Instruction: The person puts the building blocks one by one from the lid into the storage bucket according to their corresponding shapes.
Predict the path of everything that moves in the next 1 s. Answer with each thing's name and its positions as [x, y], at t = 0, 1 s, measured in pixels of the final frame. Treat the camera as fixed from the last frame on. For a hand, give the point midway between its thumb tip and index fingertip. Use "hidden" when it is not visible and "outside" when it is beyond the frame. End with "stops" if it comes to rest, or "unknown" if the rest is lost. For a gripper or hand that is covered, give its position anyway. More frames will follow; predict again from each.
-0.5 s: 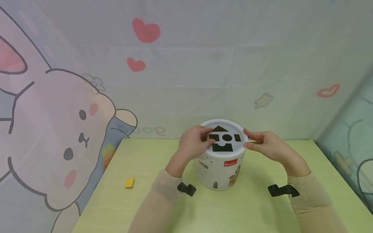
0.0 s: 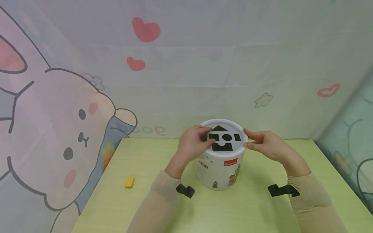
left hand: [210, 133] [173, 140]

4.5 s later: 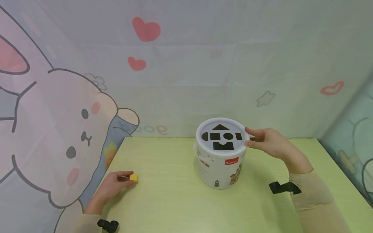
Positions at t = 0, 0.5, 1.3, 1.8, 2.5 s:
flat yellow rectangular block: [133, 177] [139, 172] [156, 158] [174, 147] [196, 131]
left hand: [137, 174] [142, 168] [157, 156] [175, 144] [197, 131]

